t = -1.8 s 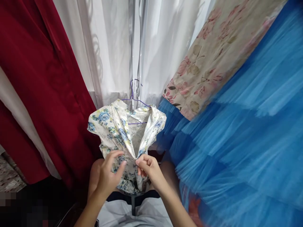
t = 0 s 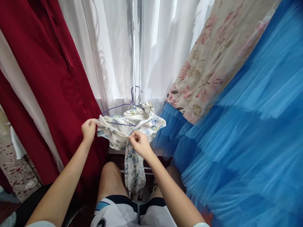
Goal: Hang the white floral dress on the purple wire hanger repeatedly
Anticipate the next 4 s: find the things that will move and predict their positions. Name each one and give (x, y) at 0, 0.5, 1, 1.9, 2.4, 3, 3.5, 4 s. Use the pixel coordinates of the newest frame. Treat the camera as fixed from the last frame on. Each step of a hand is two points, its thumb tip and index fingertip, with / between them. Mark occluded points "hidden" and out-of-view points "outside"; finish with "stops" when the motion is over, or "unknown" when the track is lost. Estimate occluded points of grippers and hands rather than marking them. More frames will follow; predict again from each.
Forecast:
white floral dress: (133, 137) (142, 162) (161, 176) (129, 145) (131, 142) (141, 152) (145, 150) (132, 145)
purple wire hanger: (130, 110) (130, 110) (130, 110) (130, 110) (130, 110) (124, 112) (121, 112) (121, 112)
left hand: (94, 121)/(96, 121) (135, 129)/(137, 131) (148, 172)/(147, 172) (104, 117)/(105, 116) (105, 117)/(106, 118) (103, 112)/(105, 120) (133, 158)/(134, 149) (103, 123)/(105, 119)
right hand: (130, 139)/(132, 142) (132, 155)/(134, 145) (162, 147)/(162, 148) (145, 115)/(145, 115) (143, 116)/(144, 116) (145, 116)/(144, 117) stops

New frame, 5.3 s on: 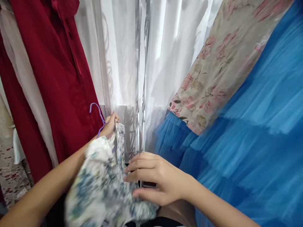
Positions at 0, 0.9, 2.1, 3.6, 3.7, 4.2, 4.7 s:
white floral dress: (104, 186) (138, 154) (140, 158) (142, 157) (142, 155) (144, 147) (158, 150)
purple wire hanger: (102, 126) (144, 110) (146, 118) stops
left hand: (117, 110)/(118, 120) (108, 138)/(124, 135) (137, 170)/(131, 158) (139, 152)/(142, 144) (140, 136)/(143, 128) (118, 113)/(118, 114) (128, 142)/(126, 144)
right hand: (138, 188)/(125, 174) (164, 131)/(166, 113) (142, 169)/(145, 184) (147, 124)/(145, 132) (147, 125)/(145, 134) (145, 141)/(145, 149) (162, 146)/(161, 153)

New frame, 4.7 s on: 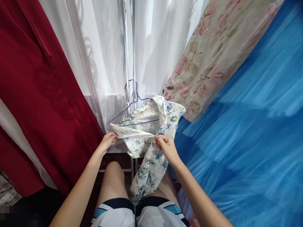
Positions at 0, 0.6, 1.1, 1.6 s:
white floral dress: (151, 140) (148, 150) (161, 190) (143, 165)
left hand: (119, 135)/(117, 137) (143, 134)/(144, 136) (157, 178)/(160, 174) (106, 148)/(107, 151)
right hand: (155, 136)/(154, 144) (150, 160)/(153, 155) (176, 180)/(165, 175) (168, 145)/(170, 146)

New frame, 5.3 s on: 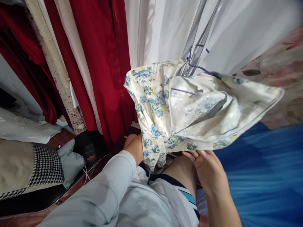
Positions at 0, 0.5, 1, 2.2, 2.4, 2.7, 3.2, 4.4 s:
white floral dress: (175, 113) (167, 129) hidden (165, 126) (165, 125) (166, 124) (165, 123) (168, 121)
right hand: (200, 150)/(200, 150) (198, 148)/(198, 150) (196, 144)/(212, 140) (167, 150)/(169, 156) (169, 152)/(169, 158) (169, 153)/(169, 159) (170, 152)/(169, 157) (195, 100)/(193, 106)

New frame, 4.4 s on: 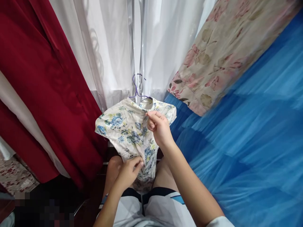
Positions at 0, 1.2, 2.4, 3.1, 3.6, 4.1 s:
white floral dress: (135, 136) (139, 147) (162, 147) (142, 141) (140, 133) (144, 142)
left hand: (143, 163)/(145, 165) (105, 129)/(107, 130) (137, 153)/(136, 154) (110, 134)/(110, 132) (109, 99)/(113, 95) (108, 115)/(108, 118)
right hand: (148, 113)/(149, 117) (141, 147)/(145, 152) (183, 114)/(183, 120) (153, 107)/(151, 109) (153, 104)/(149, 107) (176, 115)/(166, 117)

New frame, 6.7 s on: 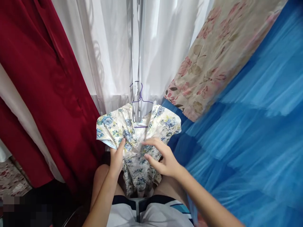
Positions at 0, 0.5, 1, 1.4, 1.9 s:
white floral dress: (137, 144) (135, 141) (143, 139) (138, 139) (140, 143)
left hand: (124, 139)/(116, 131) (122, 146)/(113, 139) (142, 162)/(142, 165) (141, 169)/(145, 165) (140, 111)/(140, 114)
right hand: (146, 155)/(141, 146) (137, 153)/(140, 160) (146, 146)/(145, 153) (143, 109)/(142, 114) (143, 117)/(145, 123)

